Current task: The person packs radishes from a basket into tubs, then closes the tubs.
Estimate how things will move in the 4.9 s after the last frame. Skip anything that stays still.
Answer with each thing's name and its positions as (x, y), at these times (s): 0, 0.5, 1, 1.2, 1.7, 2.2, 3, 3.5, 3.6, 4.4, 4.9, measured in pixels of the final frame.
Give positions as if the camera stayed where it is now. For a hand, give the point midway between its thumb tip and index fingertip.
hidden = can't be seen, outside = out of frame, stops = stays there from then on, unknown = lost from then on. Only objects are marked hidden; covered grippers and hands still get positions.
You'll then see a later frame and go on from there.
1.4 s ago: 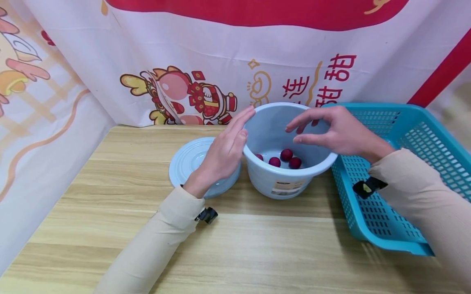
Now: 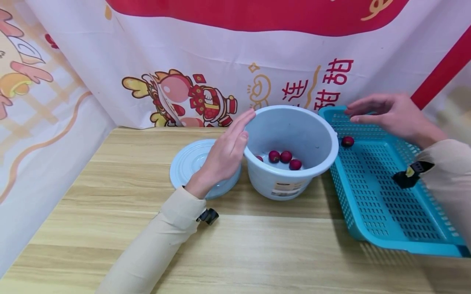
red radish: (347, 141) (347, 141) (347, 141) (347, 142) (347, 142) (349, 143) (348, 110) (337, 97) (330, 97) (292, 115) (286, 122)
right hand: (345, 113) (346, 125) (346, 135) (345, 138) (344, 140) (345, 142) (343, 108) (335, 93) (328, 94) (290, 114) (283, 122)

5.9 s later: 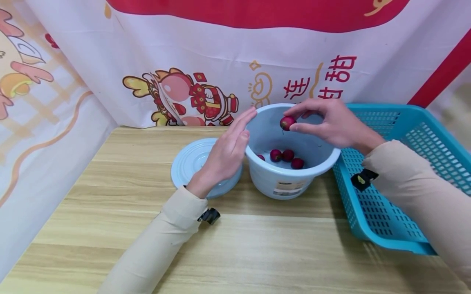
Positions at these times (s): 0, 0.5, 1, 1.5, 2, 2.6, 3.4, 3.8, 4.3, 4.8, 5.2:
red radish: hidden hidden hidden hidden hidden hidden hidden hidden (344, 137) (348, 121) (346, 108)
right hand: (284, 122) (284, 124) (285, 124) (305, 111) (335, 108) (337, 125) (334, 138) (333, 139) (337, 136) (343, 118) (344, 103)

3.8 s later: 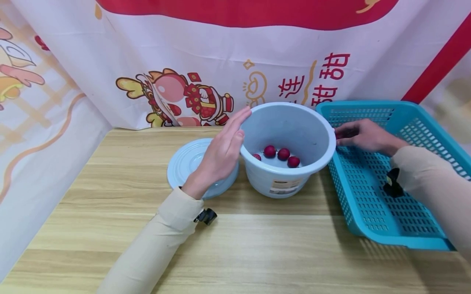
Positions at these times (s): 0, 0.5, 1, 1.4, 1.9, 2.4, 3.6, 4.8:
red radish: hidden (340, 134) (343, 119) (340, 105) (325, 99) (301, 115) (293, 128) (292, 133)
right hand: (329, 137) (333, 134) (338, 116) (339, 100) (324, 96) (300, 112) (290, 126) (288, 132)

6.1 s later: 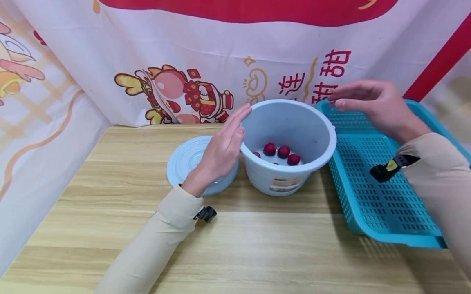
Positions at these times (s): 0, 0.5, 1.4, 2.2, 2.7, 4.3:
red radish: hidden hidden hidden (340, 130) (342, 110) (294, 119)
right hand: (330, 100) (333, 116) (326, 143) (331, 130) (337, 109) (291, 118)

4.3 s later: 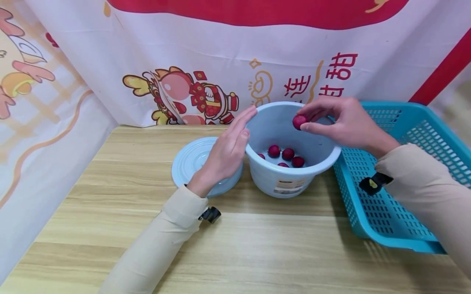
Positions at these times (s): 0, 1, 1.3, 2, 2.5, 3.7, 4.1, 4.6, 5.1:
right hand: (296, 120) (293, 127) (293, 127) (294, 127) (292, 125) (253, 112) (229, 115) (190, 128) (198, 139)

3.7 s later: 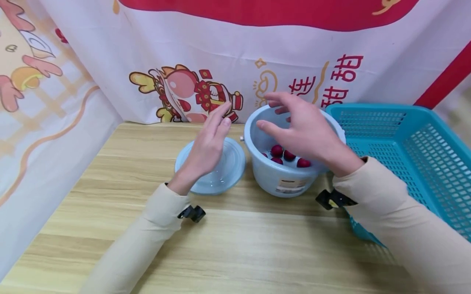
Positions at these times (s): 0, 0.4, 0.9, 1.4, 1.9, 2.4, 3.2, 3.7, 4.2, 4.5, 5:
light blue tub lid: (210, 165) (210, 165) (210, 165) (210, 165) (208, 164) (206, 164) (197, 161) (178, 145) (180, 116) (211, 104) (266, 116)
left hand: (228, 110) (199, 110) (171, 115) (162, 131) (166, 140) (165, 138) (164, 146) (144, 126) (146, 98) (173, 89) (224, 97)
right hand: (257, 111) (234, 113) (195, 126) (202, 137) (214, 146) (212, 150) (211, 150) (204, 132) (211, 99) (238, 89) (294, 101)

